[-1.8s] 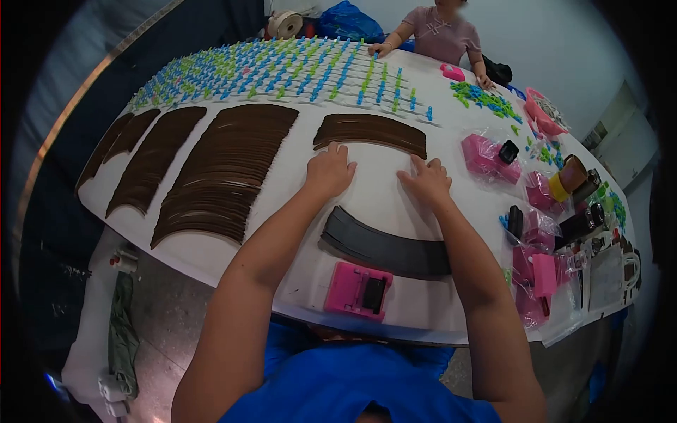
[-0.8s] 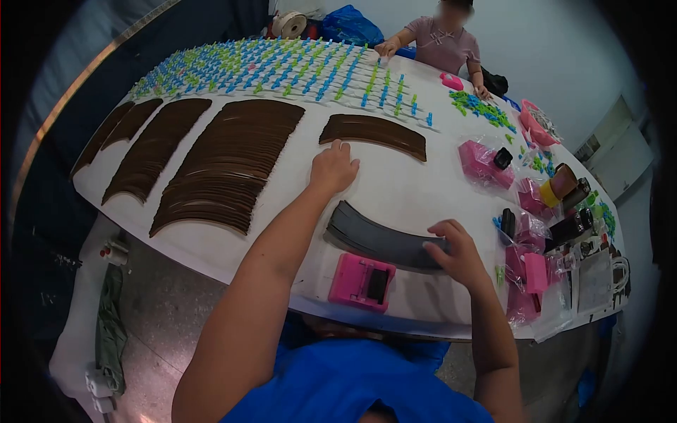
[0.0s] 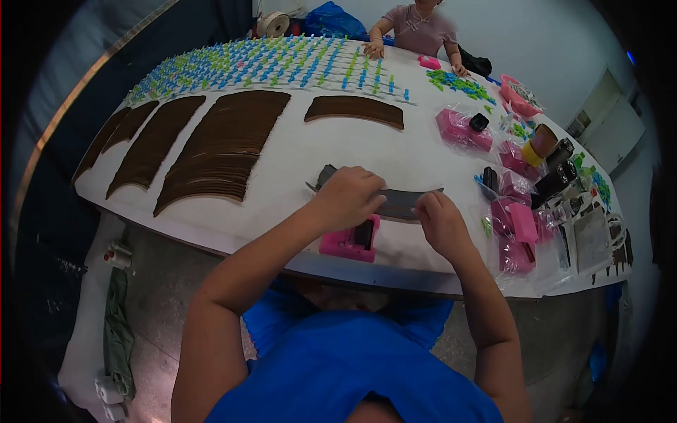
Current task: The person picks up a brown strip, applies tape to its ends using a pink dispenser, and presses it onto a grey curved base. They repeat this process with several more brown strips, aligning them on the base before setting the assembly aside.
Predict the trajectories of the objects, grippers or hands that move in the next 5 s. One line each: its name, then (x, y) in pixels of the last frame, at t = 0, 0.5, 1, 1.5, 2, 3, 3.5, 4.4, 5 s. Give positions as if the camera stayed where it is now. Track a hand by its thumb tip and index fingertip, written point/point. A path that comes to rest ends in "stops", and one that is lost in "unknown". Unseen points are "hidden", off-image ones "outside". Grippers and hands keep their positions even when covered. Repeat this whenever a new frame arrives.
thin curved brown strip: (387, 211) (306, 162) (325, 147) (301, 159) (286, 205) (386, 231) (398, 232) (420, 201) (395, 151)
left hand: (379, 194)/(376, 188) (355, 205)/(356, 202) (345, 207)/(345, 208) (332, 206)/(336, 208) (341, 224)/(347, 223) (346, 226)/(356, 225) (347, 223)/(357, 222) (360, 209)/(366, 200) (314, 170)/(319, 163)
right hand: (418, 212)/(422, 209) (385, 221)/(388, 215) (365, 226)/(363, 218) (367, 226)/(365, 219) (388, 232)/(377, 226) (467, 248)/(462, 243) (474, 248)/(471, 243) (508, 188)/(509, 186) (474, 197)/(473, 179)

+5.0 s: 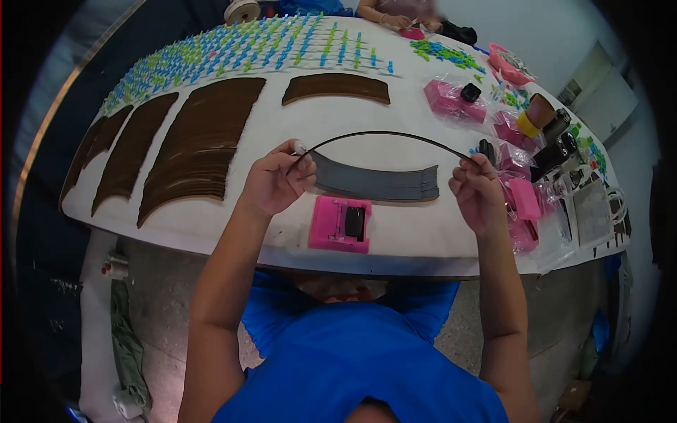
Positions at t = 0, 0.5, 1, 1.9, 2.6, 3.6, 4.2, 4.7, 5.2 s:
thin curved brown strip: (383, 132) (349, 100) (336, 102) (338, 97) (338, 96) (337, 96) hidden hidden hidden
thin curved brown strip: hidden hidden hidden hidden hidden hidden hidden (379, 201) (297, 170)
left hand: (292, 161)/(297, 153) (295, 116)/(295, 108) (330, 113)/(332, 113) (335, 117)/(328, 106) (333, 116)/(324, 108) (323, 117)/(312, 109) (329, 144)/(325, 137) (364, 186)/(361, 180) (365, 195)/(360, 192)
right hand: (474, 178)/(473, 159) (414, 117)/(415, 113) (383, 110)/(386, 108) (371, 124)/(381, 109) (371, 124)/(381, 108) (394, 153)/(397, 137) (420, 205)/(423, 201) (422, 202)/(425, 199) (400, 197)/(406, 192)

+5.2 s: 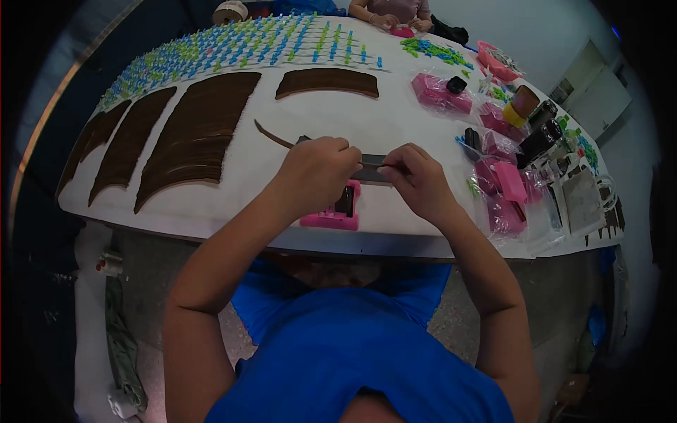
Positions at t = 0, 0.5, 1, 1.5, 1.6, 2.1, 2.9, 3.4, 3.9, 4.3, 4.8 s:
thin curved brown strip: (290, 146) (299, 114) (302, 114) (267, 172) (268, 176) (267, 181) (372, 196) (404, 184) (415, 154) (385, 163) (373, 109)
left hand: (353, 168)/(348, 165) (329, 169)/(330, 172) (328, 174)/(330, 175) (315, 192)/(323, 191) (319, 195)/(326, 192) (323, 195)/(329, 193) (328, 196)/(337, 194) (344, 194)/(352, 190) (350, 185)/(353, 177) (310, 168)/(315, 157) (287, 137)/(291, 130)
right hand: (385, 171)/(391, 166) (351, 191)/(351, 184) (345, 193)/(342, 183) (367, 197)/(355, 191) (371, 197)/(357, 192) (376, 198)/(360, 194) (459, 210)/(455, 204) (491, 180)/(487, 172) (504, 123)/(501, 116) (484, 170)/(482, 166) (467, 148)/(460, 130)

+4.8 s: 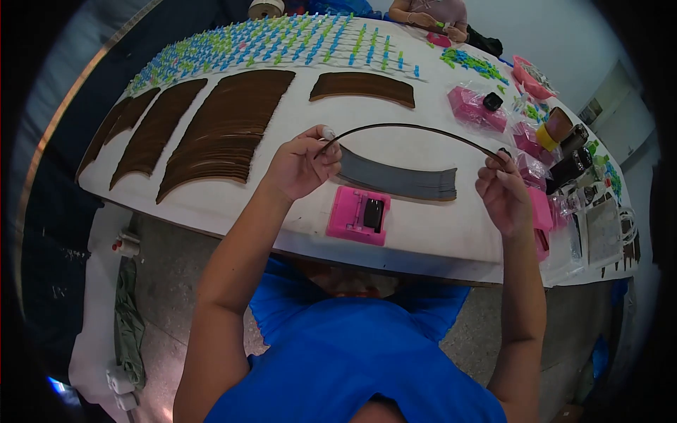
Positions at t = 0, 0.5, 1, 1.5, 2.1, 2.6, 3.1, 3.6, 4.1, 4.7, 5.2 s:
thin curved brown strip: (413, 126) (370, 94) (363, 100) (364, 100) (365, 96) (363, 96) (360, 95) hidden hidden hidden hidden
thin curved brown strip: hidden hidden hidden hidden hidden hidden hidden (376, 193) (388, 192) (317, 138) (340, 120)
left hand: (321, 146)/(325, 140) (320, 110)/(324, 103) (352, 116)/(355, 116) (354, 120)/(350, 111) (358, 115)/(351, 104) (351, 119)/(341, 109) (343, 120)/(331, 112) (340, 120)/(330, 111) (362, 146)/(360, 141) (367, 183)/(367, 180) (361, 187)/(358, 192)
right hand: (502, 174)/(497, 154) (436, 111)/(438, 110) (409, 115)/(412, 113) (398, 132)/(406, 118) (393, 126)/(405, 113) (393, 126)/(405, 112) (398, 132)/(409, 118) (431, 204)/(435, 196) (435, 194)/(438, 191) (398, 201)/(399, 193) (374, 209)/(374, 199)

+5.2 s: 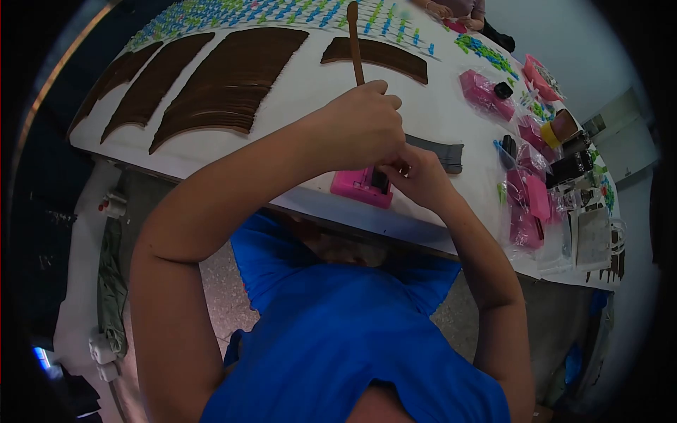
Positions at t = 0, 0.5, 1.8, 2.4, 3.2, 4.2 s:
thin curved brown strip: (360, 76) (321, 99) (402, 178) (434, 178) (453, 140) (426, 143)
left hand: (377, 143)/(373, 148) (357, 148)/(362, 150) (364, 168)/(372, 167) (377, 167)/(388, 167) (368, 135)/(374, 125) (349, 124)/(353, 115)
right hand: (384, 170)/(385, 159) (392, 173)/(390, 163) (480, 212)/(477, 206) (512, 204)/(511, 196) (550, 144)/(542, 132) (509, 180)/(507, 178)

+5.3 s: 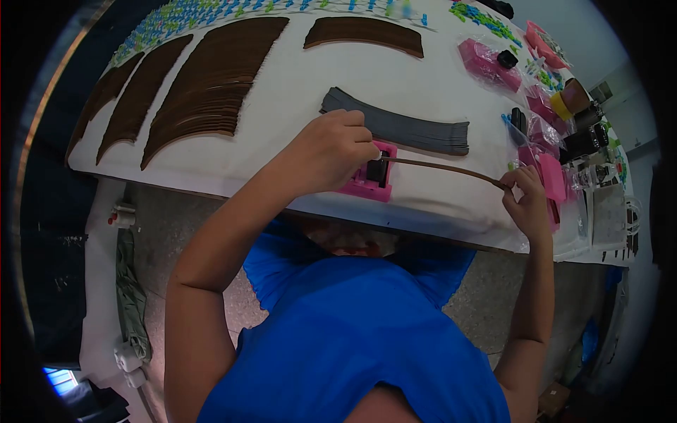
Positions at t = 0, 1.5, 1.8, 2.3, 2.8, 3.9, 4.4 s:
thin curved brown strip: (418, 163) (424, 141) (420, 79) (409, 35) (375, 33) (365, 49) (367, 48)
left hand: (357, 158)/(367, 155) (339, 118)/(350, 109) (310, 93)/(317, 84) (307, 64)/(309, 58) (312, 50)/(316, 42) (359, 75)/(355, 66) (364, 69)/(355, 56)
right hand: (511, 191)/(509, 185) (515, 195)/(515, 188) (527, 159)/(516, 149) (484, 90)/(489, 78) (448, 56)/(450, 52) (408, 82)/(419, 65) (395, 80)/(413, 68)

